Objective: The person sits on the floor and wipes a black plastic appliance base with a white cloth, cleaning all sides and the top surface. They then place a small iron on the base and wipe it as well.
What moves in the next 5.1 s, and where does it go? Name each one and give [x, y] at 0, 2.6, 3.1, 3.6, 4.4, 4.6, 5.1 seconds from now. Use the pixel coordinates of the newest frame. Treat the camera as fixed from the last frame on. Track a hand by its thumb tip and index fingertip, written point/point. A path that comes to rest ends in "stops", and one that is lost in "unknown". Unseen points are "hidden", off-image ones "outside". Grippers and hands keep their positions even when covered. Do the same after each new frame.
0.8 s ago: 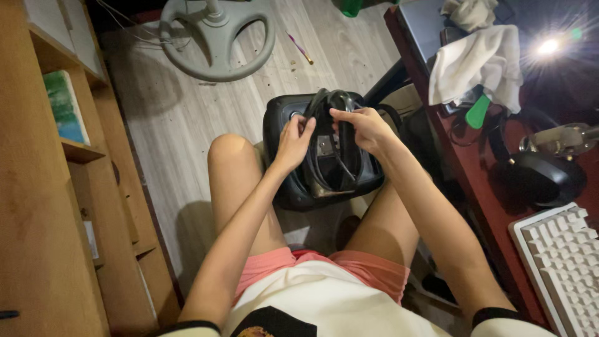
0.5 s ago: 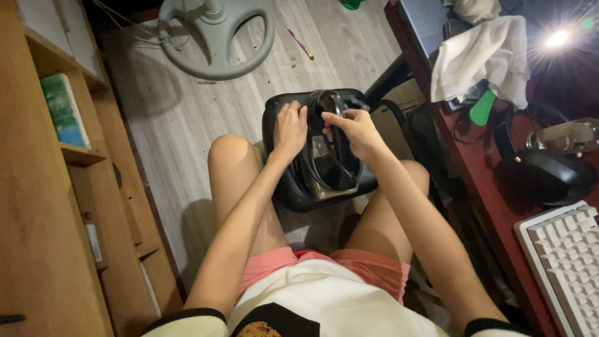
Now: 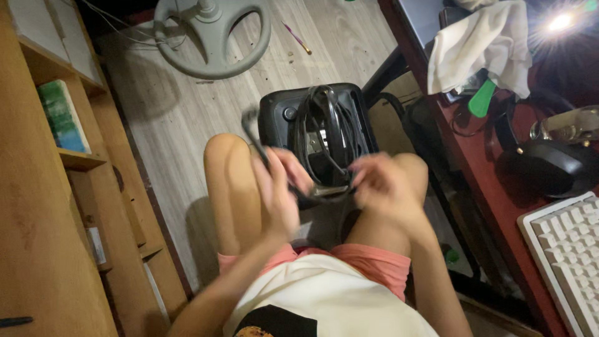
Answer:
black power cord: [304, 187] [474, 167] [583, 175] [305, 148] [245, 195] [229, 211] [195, 178]
left hand: [272, 160]/[284, 165] [200, 58]/[199, 38] [586, 223]/outside [332, 50]/[335, 39] [180, 252]/[183, 241] [232, 265]/[231, 262] outside/[5, 204]
right hand: [354, 191]/[353, 167] outside [595, 184]/outside [381, 151]/[372, 132] [296, 199]/[303, 200] [298, 258]/[295, 240] [287, 179]/[275, 154]

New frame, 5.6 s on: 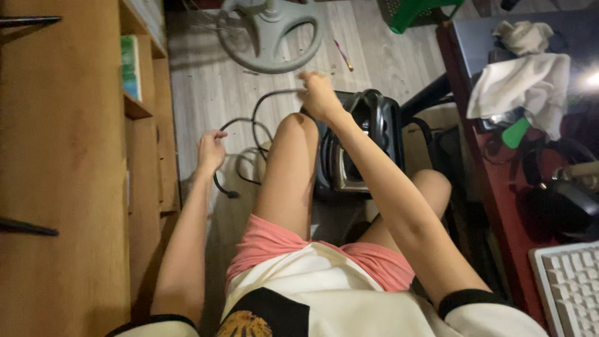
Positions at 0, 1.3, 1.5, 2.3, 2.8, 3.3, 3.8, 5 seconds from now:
black and chrome iron: [356, 150] [366, 135] [359, 143] [364, 146] [364, 145] [362, 142] [360, 142] [368, 141]
black power cord: [253, 126] [241, 140] stops
small crumpled white cloth: [524, 36] [577, 23] [373, 98] [381, 91] [362, 87] [391, 90] [363, 109] [399, 150]
left hand: [220, 141]/[224, 134] [365, 115]/[374, 124] [348, 123]/[364, 128] [340, 123]/[358, 134] [389, 158]/[368, 129] [387, 160]/[364, 127] [388, 158]/[386, 137] [355, 107]/[355, 114]
right hand: [300, 89]/[298, 74] [552, 50]/outside [372, 114]/[390, 98] [385, 105]/[391, 121] [370, 85]/[366, 86] [395, 98]/[387, 90] [373, 119]/[364, 106] [420, 130]/[403, 128]

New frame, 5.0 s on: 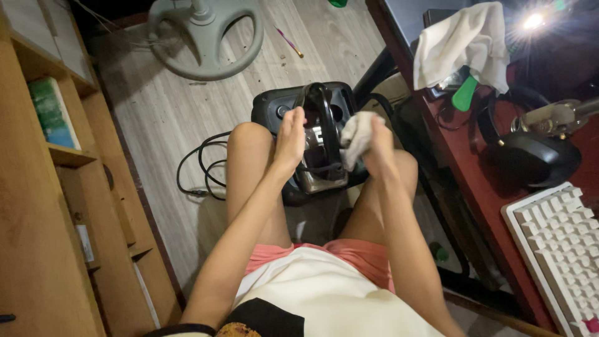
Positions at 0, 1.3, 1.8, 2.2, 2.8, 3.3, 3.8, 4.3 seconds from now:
black and chrome iron: [320, 139] [320, 147] [322, 134] [326, 136] [323, 137] [311, 152] stops
small crumpled white cloth: [357, 137] [357, 196] [328, 161] [322, 171] [375, 210] [329, 141] [324, 157] [324, 165]
left hand: [297, 108]/[302, 114] [329, 151]/[330, 135] [339, 141]/[337, 123] [342, 141]/[340, 123] [336, 115]/[311, 109] [315, 107]/[318, 129] [327, 115]/[325, 137] [331, 117]/[326, 139]
right hand: [369, 113]/[354, 114] [340, 204]/[345, 190] [330, 195]/[335, 168] [323, 196]/[327, 175] [392, 210]/[388, 198] [328, 164]/[324, 154] [320, 183]/[316, 179] [318, 182]/[316, 175]

